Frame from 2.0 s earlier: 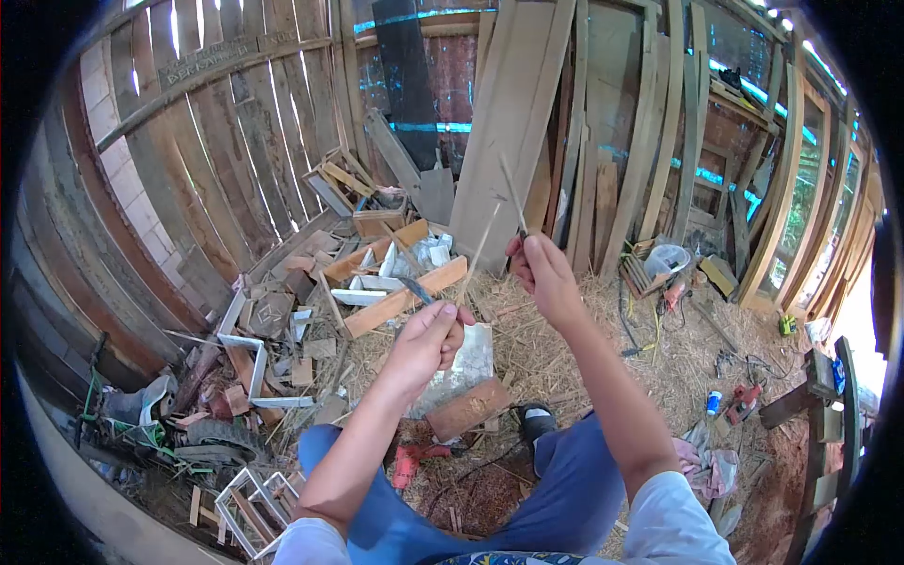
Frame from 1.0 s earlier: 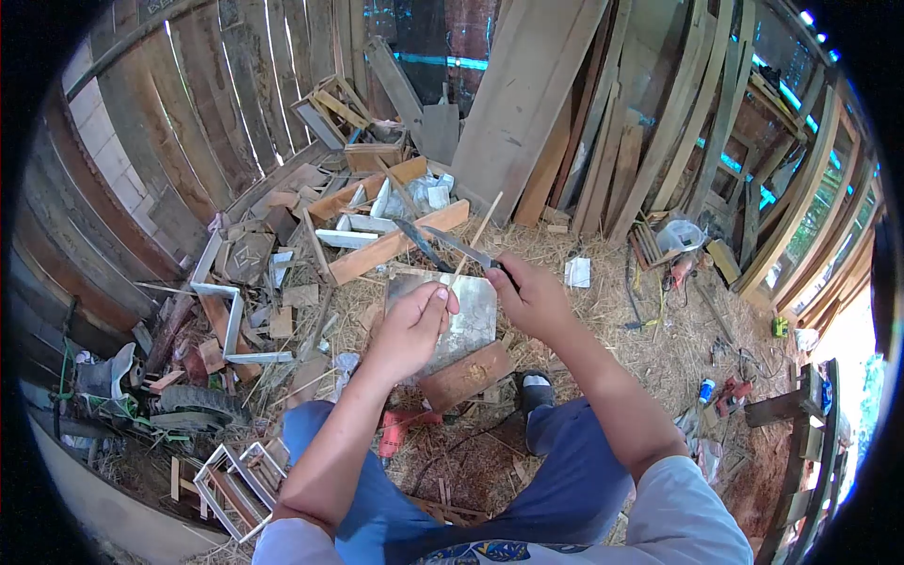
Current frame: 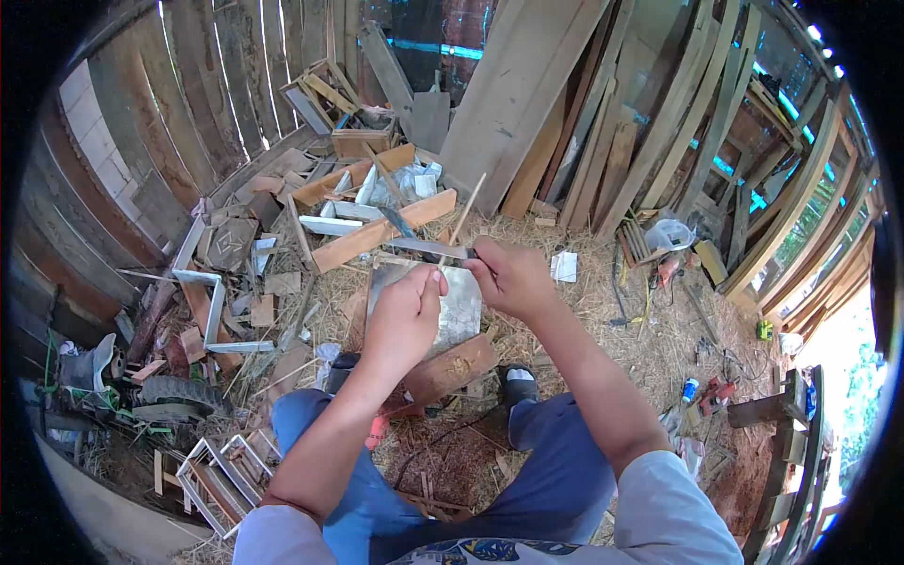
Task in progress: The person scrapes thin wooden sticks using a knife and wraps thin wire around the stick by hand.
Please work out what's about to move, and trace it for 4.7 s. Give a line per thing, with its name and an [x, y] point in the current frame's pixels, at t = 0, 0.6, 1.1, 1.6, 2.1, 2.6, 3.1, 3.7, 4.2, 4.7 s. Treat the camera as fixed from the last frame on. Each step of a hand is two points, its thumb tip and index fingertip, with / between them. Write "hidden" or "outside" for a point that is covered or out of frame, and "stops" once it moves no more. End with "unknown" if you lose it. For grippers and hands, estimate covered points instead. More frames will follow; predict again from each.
black-handled knife: [446, 250] [469, 253] [472, 233] [475, 227] [443, 262] [501, 228] [455, 264] [444, 262] [521, 208] [488, 246]
thin wooden stick: [448, 250] [460, 249] [451, 259] [443, 272] [438, 264] [437, 265] [452, 263] [444, 267] [455, 279] [444, 273]
left hand: [436, 275]/[438, 292] [438, 280]/[446, 300] [437, 281]/[443, 301] [431, 290]/[436, 312] [426, 284]/[432, 303] [428, 285]/[433, 302] [439, 286]/[445, 299] [434, 284]/[438, 298] [441, 298]/[449, 315] [436, 293]/[443, 310]
right hand: [466, 263]/[482, 261] [483, 265]/[498, 268] [486, 249]/[499, 254] [486, 243]/[501, 247] [460, 275]/[470, 265] [513, 246]/[514, 248] [469, 279]/[480, 282] [460, 275]/[477, 271] [530, 226]/[538, 237] [485, 267]/[498, 269]

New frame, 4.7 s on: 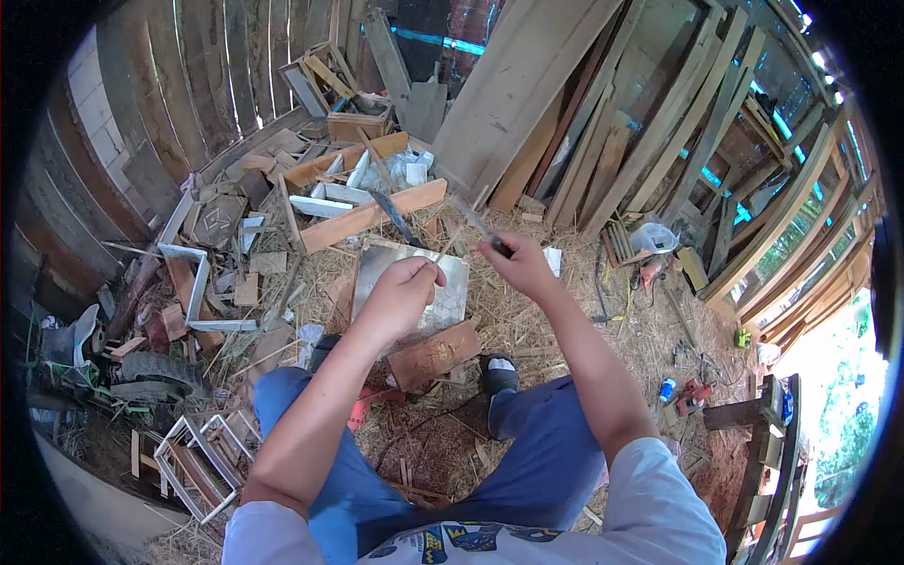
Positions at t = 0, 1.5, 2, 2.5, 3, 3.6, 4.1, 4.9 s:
black-handled knife: [484, 230] [527, 224] [463, 269] [538, 220] [460, 264] [533, 225] [461, 267] [491, 245]
thin wooden stick: [444, 250] [456, 271] [468, 269] [480, 273] [471, 253] [469, 266] [470, 263] [450, 265]
left hand: [435, 269]/[441, 286] [450, 284]/[453, 302] [462, 285]/[466, 305] [466, 293]/[469, 309] [460, 276]/[465, 295] [462, 288]/[463, 301] [461, 290]/[460, 301] [444, 288]/[447, 300]
right hand: [481, 249]/[492, 253] [520, 235]/[521, 238] [480, 275]/[478, 272] [537, 235]/[537, 235] [473, 260]/[478, 269] [532, 237]/[534, 243] [479, 273]/[477, 268] [502, 251]/[503, 250]

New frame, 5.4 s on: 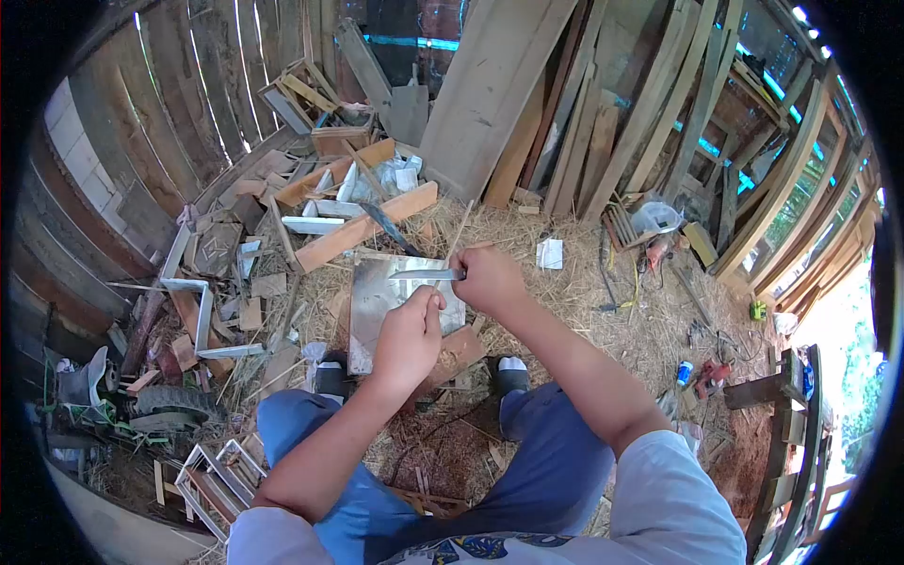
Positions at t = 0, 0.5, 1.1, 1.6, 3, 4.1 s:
black-handled knife: [442, 274] [467, 244] [482, 243] [456, 266] [452, 250] [477, 215]
thin wooden stick: [444, 267] [451, 270] [454, 265] [455, 264] [441, 268] [422, 273]
left hand: [437, 299]/[440, 307] [443, 301]/[446, 312] [442, 293]/[450, 308] [446, 296]/[447, 306] [430, 299]/[433, 311] [412, 296]/[415, 307]
right hand: [460, 282]/[463, 277] [482, 253]/[482, 246] [484, 246]/[485, 244] [470, 271]/[471, 268] [473, 257]/[471, 254] [483, 234]/[484, 229]

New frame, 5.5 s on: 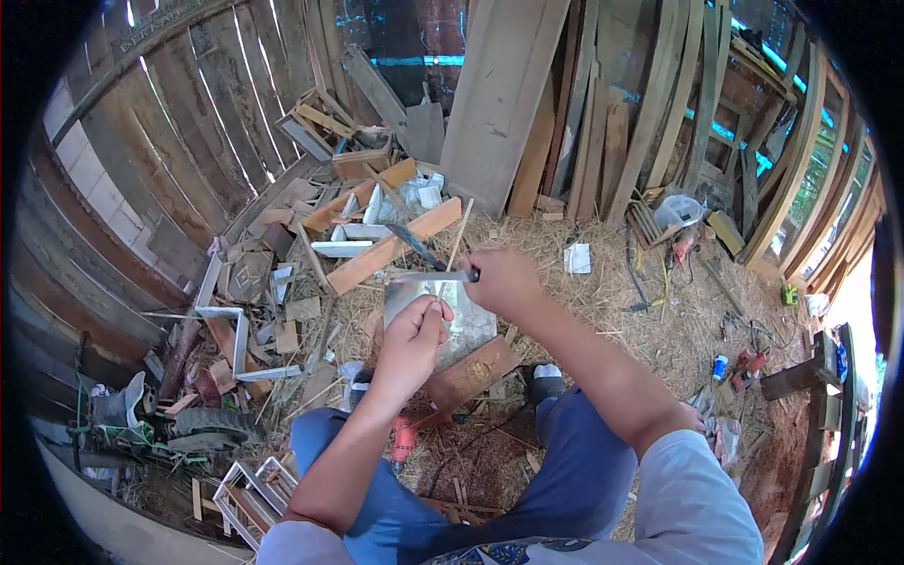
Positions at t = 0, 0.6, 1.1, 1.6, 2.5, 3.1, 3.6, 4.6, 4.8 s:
black-handled knife: [452, 275] [482, 245] [461, 269] [518, 217] [468, 243] [450, 248] [461, 243] [422, 274] [485, 212]
thin wooden stick: [446, 274] [451, 281] [452, 276] [472, 287] [421, 273] [424, 267] [432, 279] [414, 277] [428, 287]
left hand: [439, 307]/[448, 321] [445, 313]/[449, 326] [448, 314]/[456, 324] [461, 327]/[465, 334] [417, 293]/[433, 303] [419, 291]/[431, 306] [425, 293]/[430, 311] [410, 291]/[418, 311] [420, 307]/[426, 326]
right hand: [467, 280]/[469, 275] [484, 256]/[486, 254] [474, 271]/[476, 270] [514, 228]/[523, 228] [476, 267]/[483, 255] [468, 265]/[473, 269] [469, 255]/[472, 253] [440, 284]/[450, 275] [489, 229]/[493, 225]

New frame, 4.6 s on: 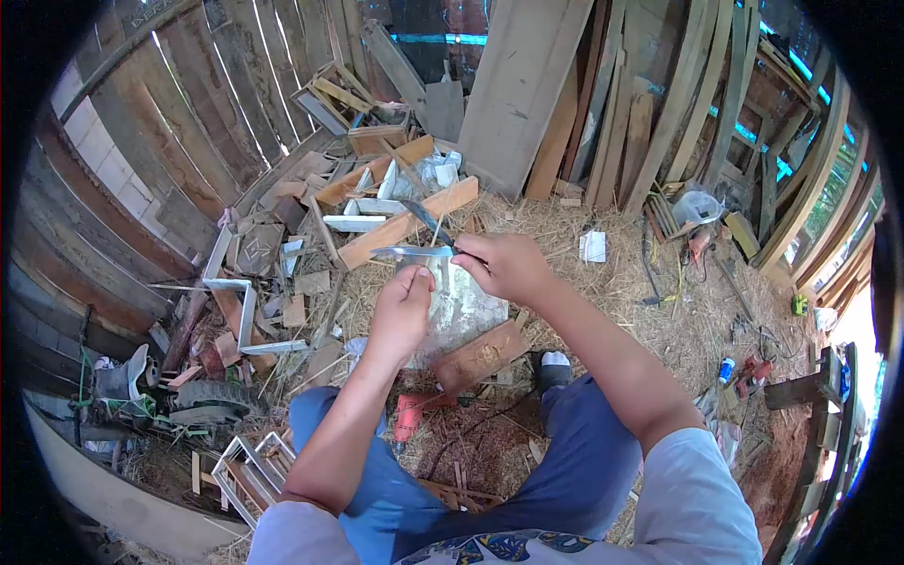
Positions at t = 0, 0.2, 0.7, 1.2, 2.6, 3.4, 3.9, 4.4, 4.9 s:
black-handled knife: [438, 251] [506, 192] [445, 248] [452, 241] [486, 248] [533, 213] [460, 244] [488, 223] [460, 245]
left hand: [424, 269]/[432, 290] [434, 286]/[439, 306] [428, 272]/[436, 288] [434, 278]/[439, 293] [431, 288]/[440, 306] [422, 289]/[435, 310] [430, 287]/[438, 302] [430, 287]/[437, 304] [430, 283]/[444, 299]
right hand: [455, 263]/[467, 255] [510, 209]/[513, 205] [463, 262]/[469, 255] [473, 253]/[485, 247] [490, 255]/[494, 248] [532, 222]/[538, 222] [477, 255]/[486, 250] [500, 238]/[507, 236] [476, 263]/[486, 258]

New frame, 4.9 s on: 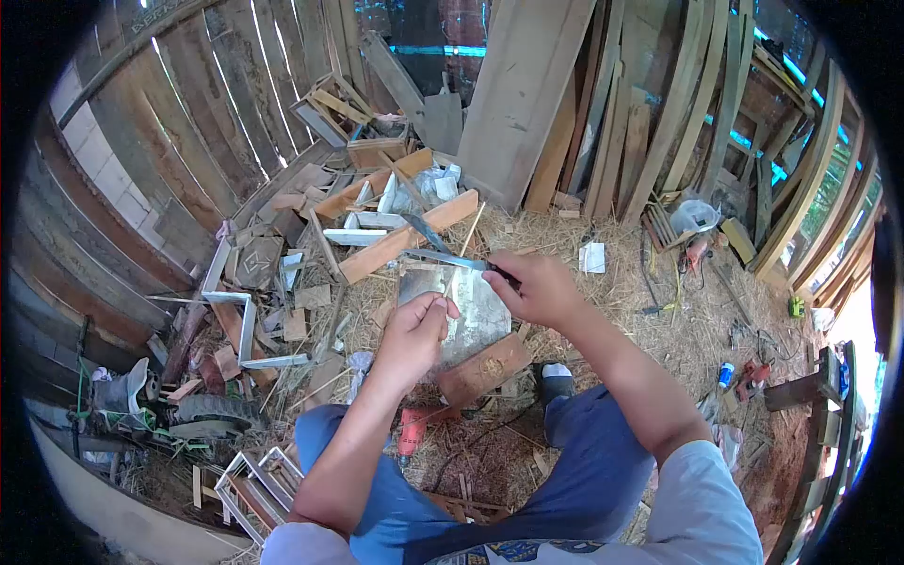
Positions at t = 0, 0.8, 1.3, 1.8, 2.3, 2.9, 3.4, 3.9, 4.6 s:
black-handled knife: [470, 263] [505, 245] [508, 226] [491, 258] [468, 284] [505, 245] [468, 279] [558, 198] [485, 254]
thin wooden stick: [453, 275] [463, 283] [480, 310] [471, 287] [470, 279] [467, 285] [467, 280] [473, 291] [464, 280]
left hand: [442, 301]/[456, 317] [453, 306]/[465, 319] [476, 315]/[489, 329] [463, 304]/[471, 321] [456, 308]/[467, 326] [454, 310]/[463, 332] [454, 309]/[465, 329] [456, 321]/[468, 343] [452, 312]/[462, 332]
right hand: [487, 280]/[496, 275] [499, 253]/[503, 258] [497, 256]/[500, 263] [501, 270]/[507, 275] [487, 295]/[509, 287] [520, 255]/[528, 260] [486, 294]/[514, 289] [553, 215]/[563, 223] [500, 267]/[520, 268]

